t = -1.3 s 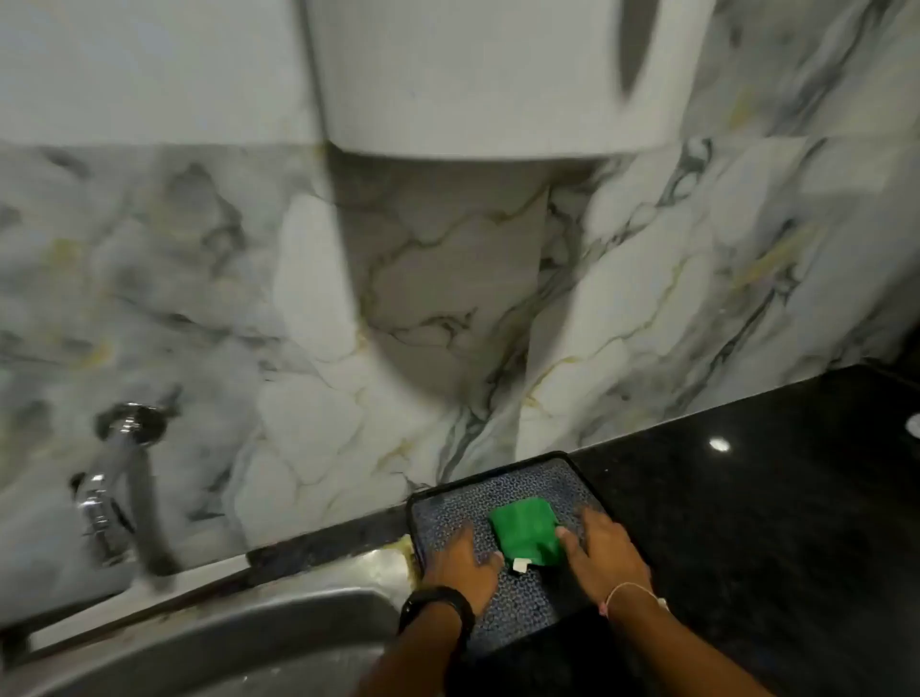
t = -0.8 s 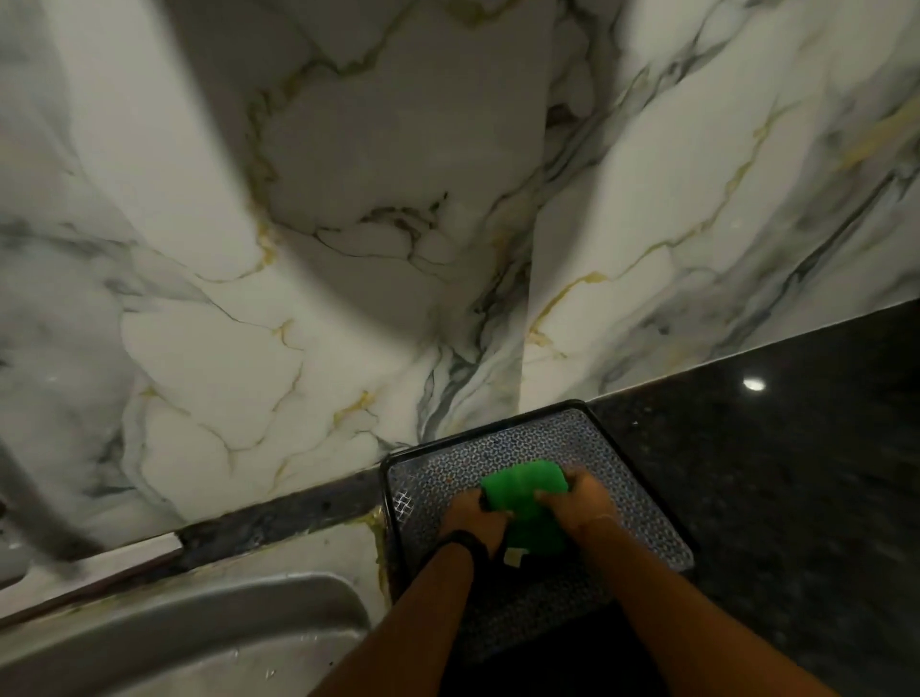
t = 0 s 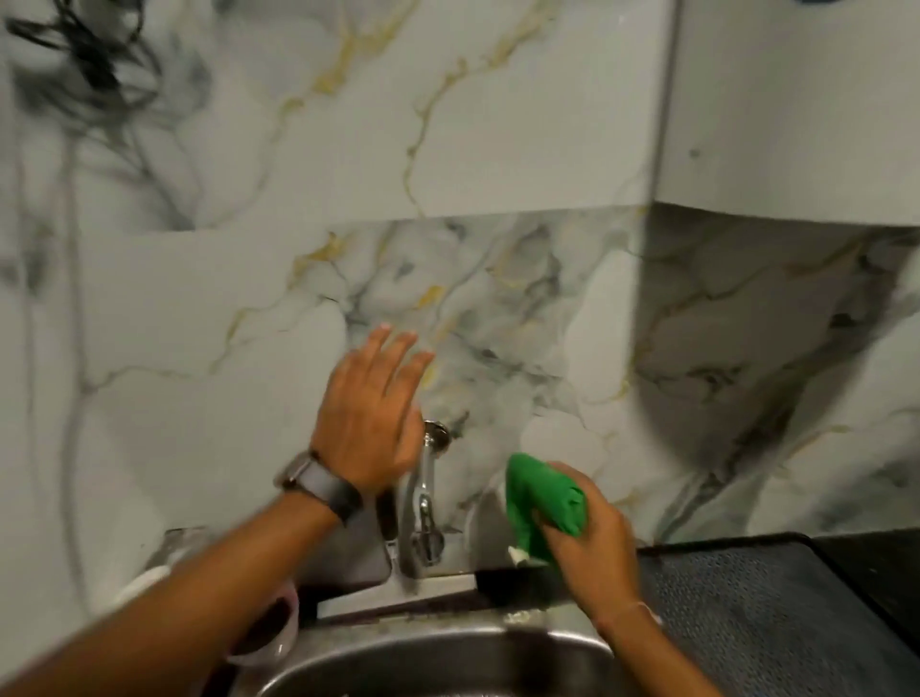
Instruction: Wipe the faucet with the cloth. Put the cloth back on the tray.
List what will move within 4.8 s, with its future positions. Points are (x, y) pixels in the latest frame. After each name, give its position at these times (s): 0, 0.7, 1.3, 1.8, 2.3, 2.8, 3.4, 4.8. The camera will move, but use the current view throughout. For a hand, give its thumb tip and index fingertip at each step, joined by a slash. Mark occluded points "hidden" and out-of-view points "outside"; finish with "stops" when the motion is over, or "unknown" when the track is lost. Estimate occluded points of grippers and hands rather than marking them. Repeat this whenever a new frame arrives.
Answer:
green cloth: (540, 503) (458, 465) (417, 434) (421, 444) (455, 468) (438, 475) (415, 531) (737, 675)
left hand: (413, 405)/(418, 352) (377, 322)/(396, 261) (379, 319)/(396, 259) (378, 321)/(397, 263) (376, 319)/(395, 260) (377, 321)/(398, 262) (377, 321)/(397, 263) (709, 664)/(703, 658)
right hand: (541, 526)/(540, 470) (439, 477)/(455, 449) (434, 446)/(421, 435) (377, 475)/(387, 460) (435, 480)/(434, 470) (431, 443)/(406, 455) (399, 589)/(425, 490) (741, 593)/(709, 620)

